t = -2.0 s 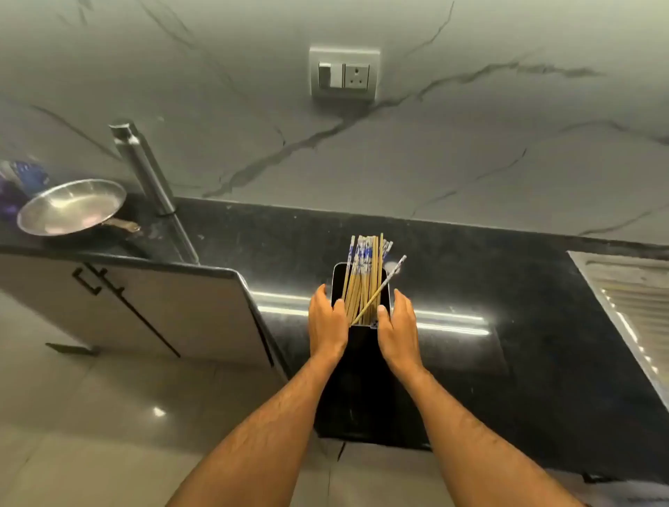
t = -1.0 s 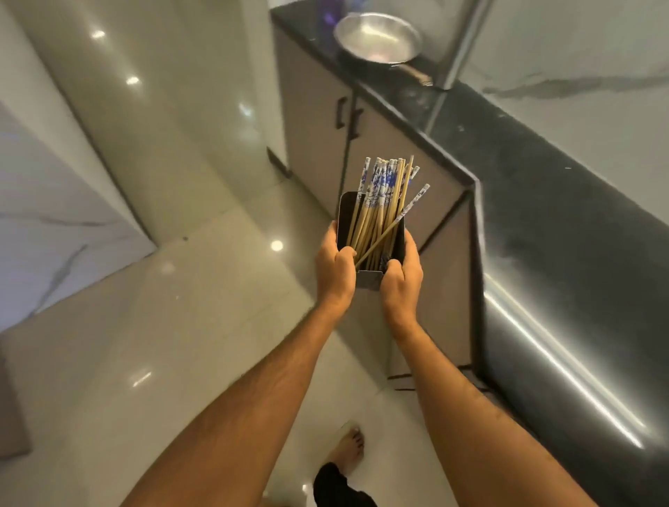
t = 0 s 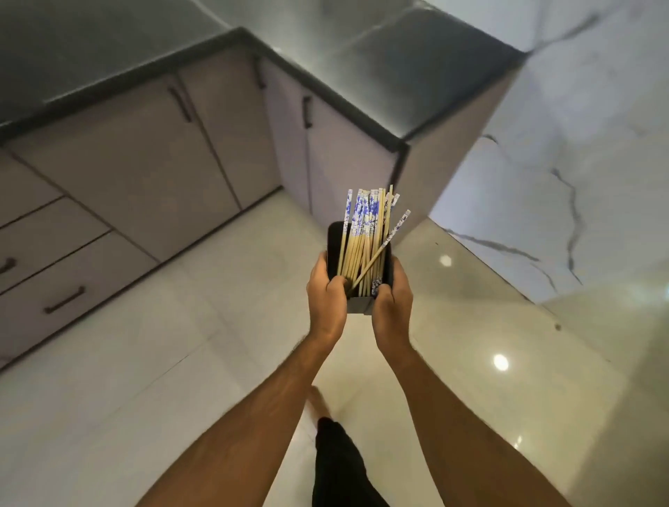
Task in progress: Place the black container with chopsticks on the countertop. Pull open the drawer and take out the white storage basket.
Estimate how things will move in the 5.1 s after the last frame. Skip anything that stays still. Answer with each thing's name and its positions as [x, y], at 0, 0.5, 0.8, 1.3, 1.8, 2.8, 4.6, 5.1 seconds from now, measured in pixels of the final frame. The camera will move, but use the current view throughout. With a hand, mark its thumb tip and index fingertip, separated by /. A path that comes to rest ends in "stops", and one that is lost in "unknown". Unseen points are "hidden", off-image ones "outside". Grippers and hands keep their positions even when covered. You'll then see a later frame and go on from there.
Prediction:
black chopstick container: [360, 269] [122, 211] outside outside outside outside stops
drawer with black handle: [16, 190] [16, 190] [16, 190] [16, 190] [16, 190] [16, 190] outside outside
left hand: [341, 280]/[345, 252] [90, 224]/[82, 203] outside outside outside outside outside outside
right hand: [381, 291]/[378, 252] [137, 209]/[121, 185] outside outside outside outside outside outside

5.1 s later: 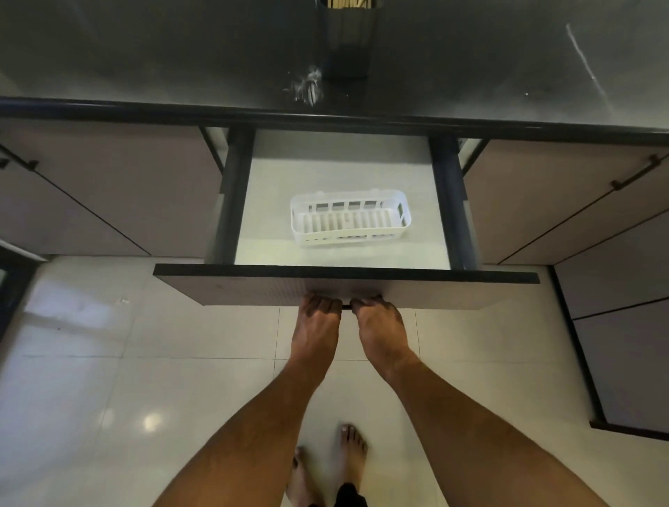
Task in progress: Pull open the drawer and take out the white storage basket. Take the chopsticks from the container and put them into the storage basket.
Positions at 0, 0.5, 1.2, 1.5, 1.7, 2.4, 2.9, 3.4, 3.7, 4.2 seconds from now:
drawer with black handle: [346, 280] [347, 296] [357, 201] stops
white storage basket: [350, 216] [350, 216] [350, 216] [353, 225] [351, 223] [350, 230] [352, 231] [352, 231] hidden hidden
left hand: [320, 329]/[327, 316] [336, 354]/[339, 333] [309, 240]/[314, 243] [293, 229]/[296, 230] [299, 222]/[296, 225] [301, 225]/[292, 223] [298, 161]/[290, 159] outside outside outside
right hand: [352, 316]/[352, 297] [351, 340]/[352, 325] [403, 245]/[405, 255] [412, 223]/[409, 231] [406, 220]/[408, 219] [397, 234]/[400, 237] [414, 168]/[416, 172] outside outside outside

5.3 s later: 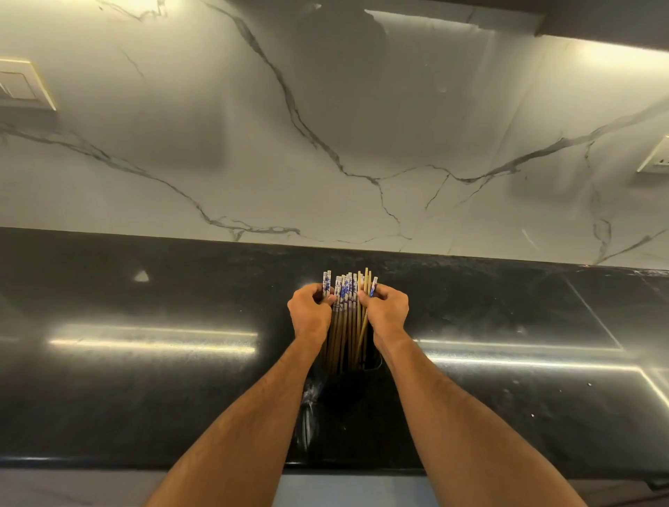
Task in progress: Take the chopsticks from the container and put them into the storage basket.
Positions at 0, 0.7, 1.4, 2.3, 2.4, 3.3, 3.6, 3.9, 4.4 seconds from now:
bunch of blue-patterned wooden chopsticks: [362, 314] [365, 305] [365, 289] [369, 381] [371, 385] [372, 399] [377, 357] [355, 335] [362, 340]
left hand: [331, 297]/[329, 291] [341, 286]/[340, 276] [357, 246]/[367, 234] [389, 328]/[396, 323] [389, 343]/[394, 331] [372, 356]/[385, 354] [357, 313]/[376, 307] [348, 308]/[362, 298] [349, 282]/[364, 304]
right hand: [360, 295]/[359, 286] [361, 280]/[365, 270] [371, 247]/[370, 231] [380, 323]/[384, 311] [385, 326]/[385, 324] [446, 215]/[441, 210] [377, 331]/[368, 319] [378, 363]/[369, 357] [430, 348]/[396, 353]

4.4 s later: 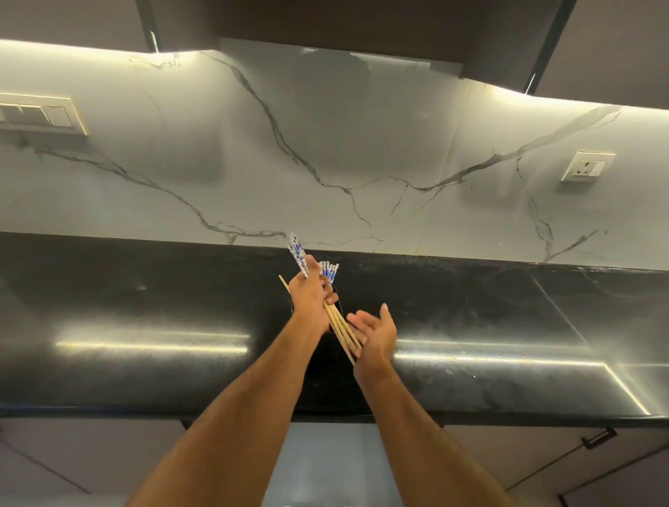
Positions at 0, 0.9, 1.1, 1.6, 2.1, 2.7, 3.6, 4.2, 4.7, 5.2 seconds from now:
bunch of blue-patterned wooden chopsticks: [324, 301] [334, 290] [340, 311] [338, 350] [333, 413] outside outside outside outside outside
left hand: [313, 256]/[325, 273] [345, 292]/[342, 305] [351, 318]/[344, 327] [341, 355]/[335, 356] [322, 422]/[325, 421] outside outside outside outside outside
right hand: [376, 307]/[352, 314] [388, 255]/[376, 257] [389, 242]/[369, 249] [350, 353]/[352, 349] [355, 423]/[353, 418] outside outside outside outside outside

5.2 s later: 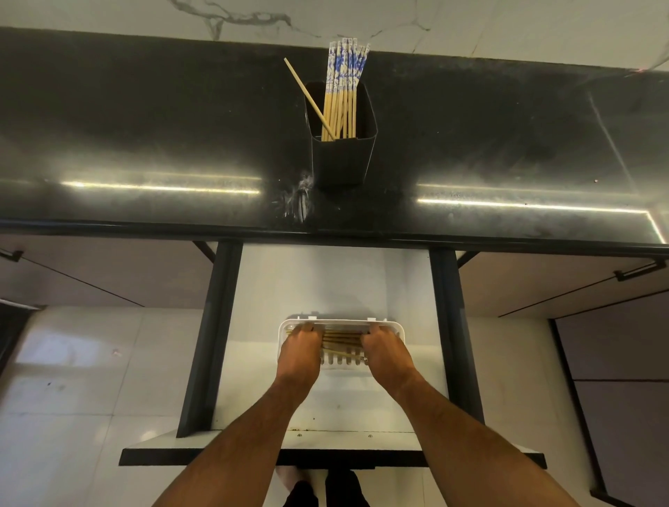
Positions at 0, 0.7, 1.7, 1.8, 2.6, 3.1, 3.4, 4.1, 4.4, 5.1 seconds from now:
bunch of blue-patterned wooden chopsticks: hidden hidden hidden hidden hidden hidden hidden [352, 91] [348, 83] [364, 11]
left hand: [316, 343]/[325, 334] [313, 340]/[317, 336] [327, 316]/[319, 303] [326, 304]/[316, 283] [336, 102]/[329, 82] [345, 68]/[335, 50] [341, 53]/[338, 46] [345, 48]/[343, 41] [339, 36]/[339, 34] outside
right hand: [367, 346]/[366, 338] [367, 345]/[362, 342] [357, 316]/[371, 296] [355, 307]/[372, 277] [357, 113]/[377, 79] [364, 49]/[377, 30] [364, 51]/[359, 47] [365, 47]/[361, 36] [358, 41]/[363, 32] outside

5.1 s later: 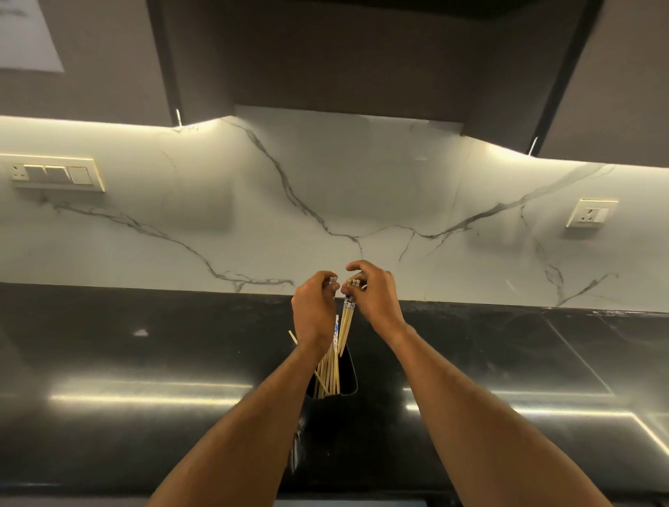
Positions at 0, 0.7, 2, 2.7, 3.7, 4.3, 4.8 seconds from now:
bunch of blue-patterned wooden chopsticks: [343, 326] [338, 355] [323, 430] [306, 439] outside outside outside
left hand: [330, 281]/[333, 273] [338, 303]/[344, 288] [340, 403]/[344, 410] [335, 442]/[340, 434] outside outside outside
right hand: [348, 284]/[348, 268] [343, 307]/[352, 276] [359, 367]/[360, 339] [367, 435]/[363, 436] outside outside outside

